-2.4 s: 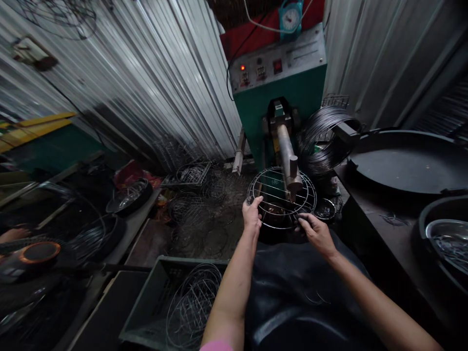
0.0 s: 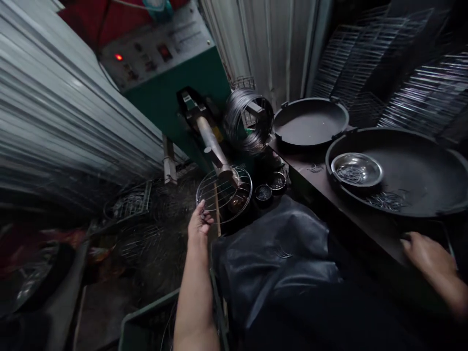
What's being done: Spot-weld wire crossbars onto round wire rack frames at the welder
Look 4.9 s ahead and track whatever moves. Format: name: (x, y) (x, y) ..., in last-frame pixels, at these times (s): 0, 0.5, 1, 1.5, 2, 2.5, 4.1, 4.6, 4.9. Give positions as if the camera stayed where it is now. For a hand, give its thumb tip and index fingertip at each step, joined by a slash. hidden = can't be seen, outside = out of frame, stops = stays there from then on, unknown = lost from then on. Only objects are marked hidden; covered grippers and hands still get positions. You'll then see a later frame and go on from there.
round wire rack: (224, 194) (227, 200) (228, 198) (228, 196) (213, 195) (222, 194) (224, 188) (228, 190) (225, 193)
left hand: (205, 201)/(203, 209) (210, 212)/(208, 223) unknown
right hand: (403, 239)/(402, 242) (324, 228)/(320, 223) (356, 248)/(350, 248) (284, 249)/(282, 255) (282, 243)/(281, 244) (245, 202)/(244, 202) (243, 192)/(242, 192) (278, 254)/(275, 259) (284, 247)/(281, 254)

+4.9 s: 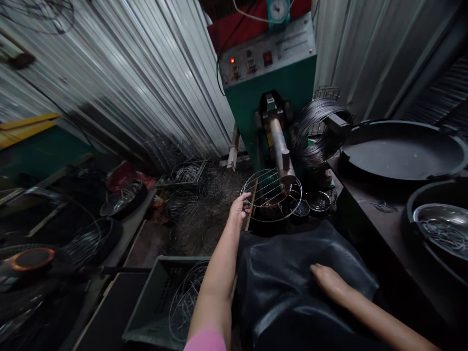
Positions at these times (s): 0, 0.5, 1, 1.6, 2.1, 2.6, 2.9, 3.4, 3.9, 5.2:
round wire rack: (271, 195) (271, 195) (271, 193) (272, 194) (275, 192) (275, 191) (275, 191) (274, 196) (271, 196) (270, 205)
left hand: (250, 192)/(246, 197) (249, 194)/(243, 199) (251, 194)/(244, 197) (251, 193)/(245, 197) (253, 192)/(248, 197) (254, 189)/(250, 194) (252, 187)/(250, 194) (254, 193)/(249, 198) (253, 199)/(247, 205) (252, 213)/(246, 212)
right hand: (314, 276)/(308, 281) (297, 203)/(295, 204) (291, 210)/(288, 210) (290, 205)/(288, 206) (292, 204)/(290, 205) (290, 199)/(289, 201) (296, 206)/(293, 205) (306, 285)/(304, 289) (310, 228)/(307, 229) (301, 212)/(300, 217)

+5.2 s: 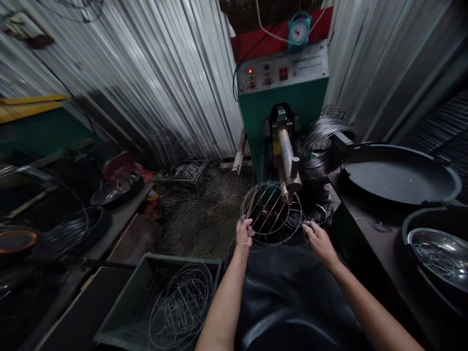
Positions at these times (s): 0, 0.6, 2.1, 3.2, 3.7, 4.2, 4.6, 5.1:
round wire rack: (271, 213) (272, 213) (281, 199) (278, 197) (278, 199) (277, 199) stops
left hand: (252, 219)/(246, 218) (251, 215)/(245, 219) (264, 198)/(257, 200) (261, 195)/(256, 200) (258, 193)/(254, 199) (263, 197)/(256, 203) (261, 200)/(253, 201) (261, 205)/(249, 204)
right hand: (302, 223)/(300, 228) (313, 251)/(307, 249) (295, 213)/(292, 215) (292, 209)/(289, 209) (298, 295)/(296, 297) (302, 283)/(304, 289) (287, 214)/(286, 216) (288, 218)/(286, 220)

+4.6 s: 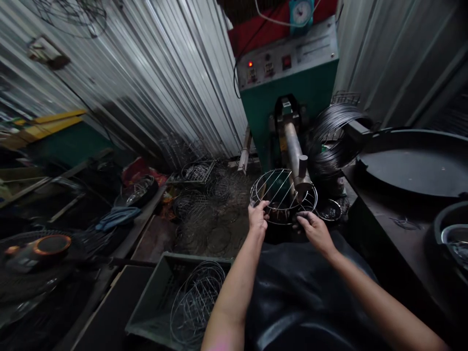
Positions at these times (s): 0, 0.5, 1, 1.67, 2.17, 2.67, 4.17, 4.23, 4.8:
round wire rack: (284, 196) (282, 197) (283, 198) (285, 194) (286, 194) (286, 195) (293, 197) (294, 196) (297, 225)
left hand: (269, 199)/(261, 201) (269, 204)/(257, 203) (269, 204)/(258, 204) (271, 199)/(261, 199) (271, 197)/(261, 198) (272, 196)/(264, 198) (278, 198)/(273, 202) (277, 197)/(271, 201) (266, 225)/(268, 208)

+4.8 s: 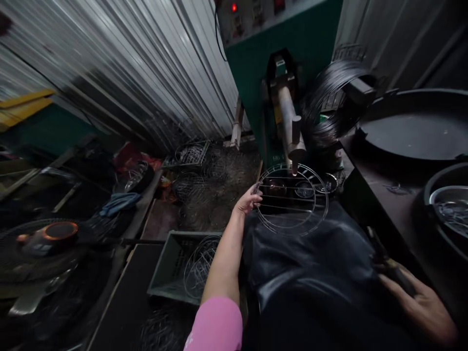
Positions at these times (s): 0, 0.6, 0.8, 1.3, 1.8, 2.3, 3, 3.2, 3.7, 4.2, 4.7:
round wire rack: (292, 199) (296, 204) (303, 226) (286, 224) (266, 213) (261, 215) (263, 214) (258, 213) (253, 207) (256, 217) (259, 223)
long-nose pliers: (385, 260) (344, 266) (352, 267) (338, 262) (311, 257) (307, 249) (305, 243) (304, 239) (321, 248) (306, 242) (302, 249)
left hand: (261, 201)/(263, 185) (274, 220)/(265, 194) (274, 225)/(273, 197) (261, 215)/(261, 201) (255, 230)/(243, 229) (256, 237)/(241, 237) (264, 238)/(246, 241) (261, 236)/(242, 240) (237, 218)/(224, 205) (241, 225)/(231, 209) (244, 231)/(236, 215)
right hand: (375, 277)/(368, 263) (360, 279)/(350, 268) (368, 280)/(356, 268) (350, 277)/(343, 266) (321, 258)/(315, 265) (315, 248)/(309, 253) (309, 244)/(305, 251) (300, 243)/(304, 249) (330, 267)/(320, 252) (318, 252)/(312, 246) (311, 253)/(308, 251)

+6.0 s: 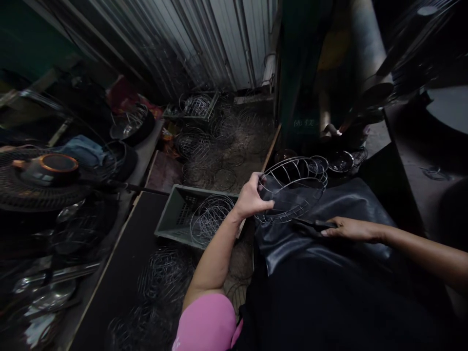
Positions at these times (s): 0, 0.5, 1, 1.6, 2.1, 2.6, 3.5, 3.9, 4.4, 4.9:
round wire rack: (290, 190) (268, 178) (299, 187) (327, 201) (335, 210) (326, 161) (332, 157) (333, 157) (333, 160) (330, 160)
left hand: (274, 203)/(267, 181) (243, 184)/(235, 181) (273, 198)/(271, 205) (296, 200)/(295, 207) (318, 207)/(318, 189) unknown

